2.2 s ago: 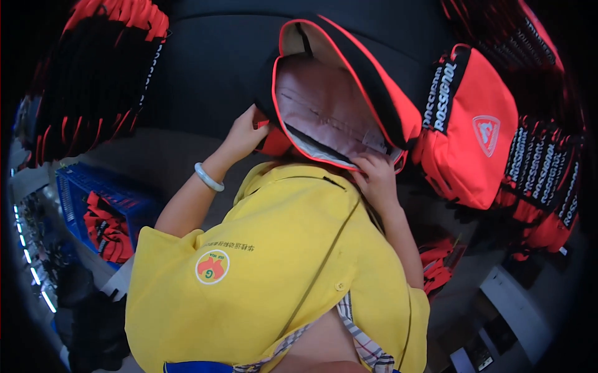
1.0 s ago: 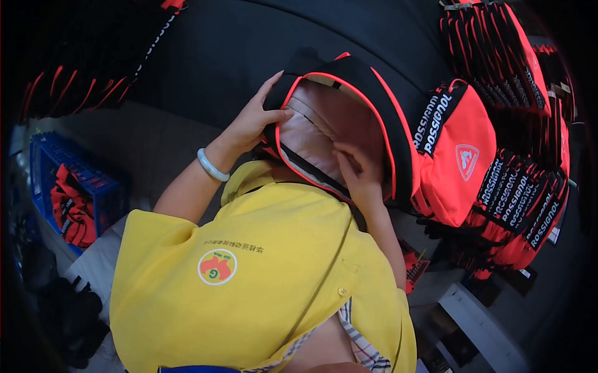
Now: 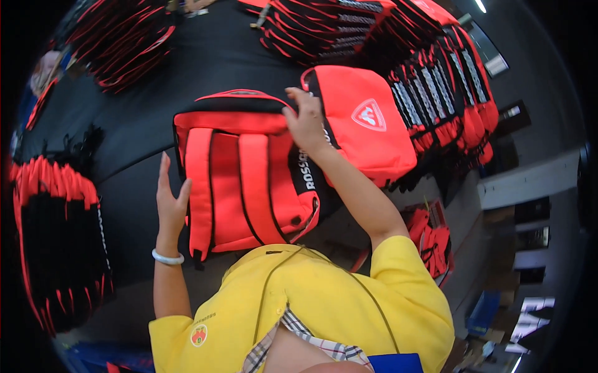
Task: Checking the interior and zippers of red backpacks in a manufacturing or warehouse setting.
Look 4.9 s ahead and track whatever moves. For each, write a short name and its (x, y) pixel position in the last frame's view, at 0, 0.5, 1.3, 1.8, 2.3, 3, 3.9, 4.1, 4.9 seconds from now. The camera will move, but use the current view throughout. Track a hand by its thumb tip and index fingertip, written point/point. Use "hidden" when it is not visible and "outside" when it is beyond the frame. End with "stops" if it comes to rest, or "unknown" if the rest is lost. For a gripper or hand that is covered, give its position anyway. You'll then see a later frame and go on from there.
red and black backpack: (248, 175) (240, 174) (215, 169) (216, 169) (213, 166) (189, 179) (214, 172) (208, 165) (206, 167)
left hand: (187, 185)/(161, 159) (205, 228)/(180, 214) (201, 237)/(178, 225) (200, 242)/(179, 230) (199, 247)/(179, 238) (142, 192)/(152, 197) (187, 203)/(183, 191) (185, 202)/(181, 186) (189, 210)/(186, 193)
right hand: (282, 113)/(284, 95) (314, 204)/(315, 203) (285, 191)/(296, 178) (284, 181)/(294, 166) (205, 92)/(207, 80) (214, 186)/(183, 177) (231, 136)/(228, 127) (202, 166)/(185, 152) (204, 200)/(181, 177)

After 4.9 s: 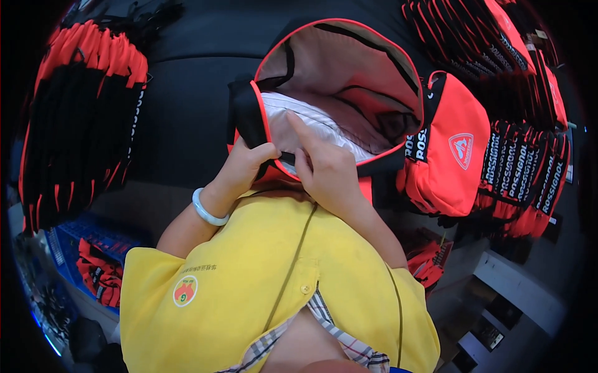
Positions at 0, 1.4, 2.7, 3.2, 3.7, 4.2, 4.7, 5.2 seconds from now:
left hand: (276, 150)/(280, 127) (265, 153)/(272, 124) (270, 136)/(271, 123) (267, 137)/(265, 124) (267, 136)/(266, 127) (267, 135)/(267, 126) (270, 132)/(268, 116) (255, 105)/(254, 103)
right hand: (302, 150)/(294, 114) (293, 153)/(295, 124) (290, 166)/(288, 150) (288, 165)/(287, 151) (289, 166)/(287, 152) (288, 166)/(286, 151) (289, 164)/(287, 148) (280, 177)/(277, 161)

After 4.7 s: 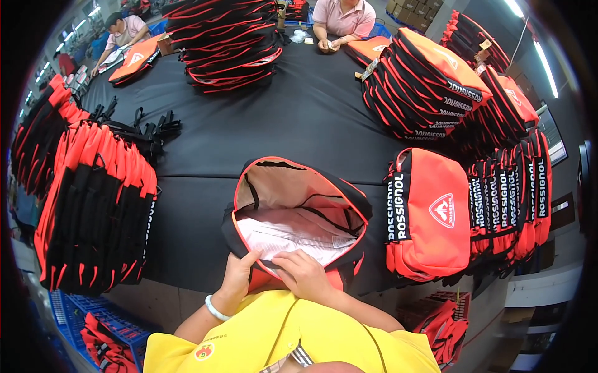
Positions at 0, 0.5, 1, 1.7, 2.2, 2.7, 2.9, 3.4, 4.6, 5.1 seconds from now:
left hand: (261, 249)/(259, 235) (248, 226)/(247, 224) (260, 233)/(261, 226) (263, 225)/(265, 219) (263, 232)/(263, 222) (259, 239)/(260, 226) (257, 236)/(257, 224) (257, 238)/(258, 228) (264, 244)/(262, 237) (263, 243)/(262, 236)
right hand: (280, 273)/(277, 261) (275, 283)/(270, 271) (293, 233)/(292, 228) (274, 214)/(276, 212) (298, 210)/(292, 210) (301, 229)/(288, 243) (283, 247)/(276, 264) (301, 217)/(277, 221) (272, 271)/(272, 266) (271, 272)/(273, 269)

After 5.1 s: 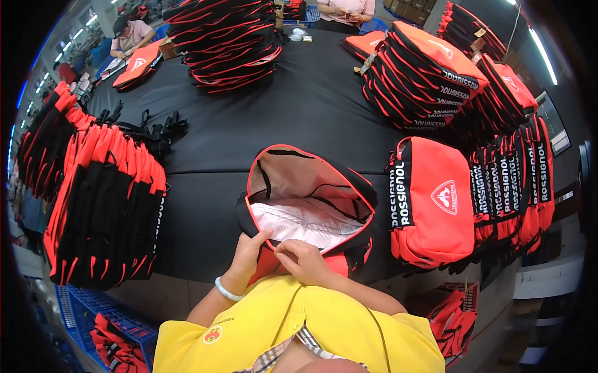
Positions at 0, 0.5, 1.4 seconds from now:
right hand: (278, 256)/(280, 252) (280, 257)/(280, 252) (329, 246)/(330, 242)

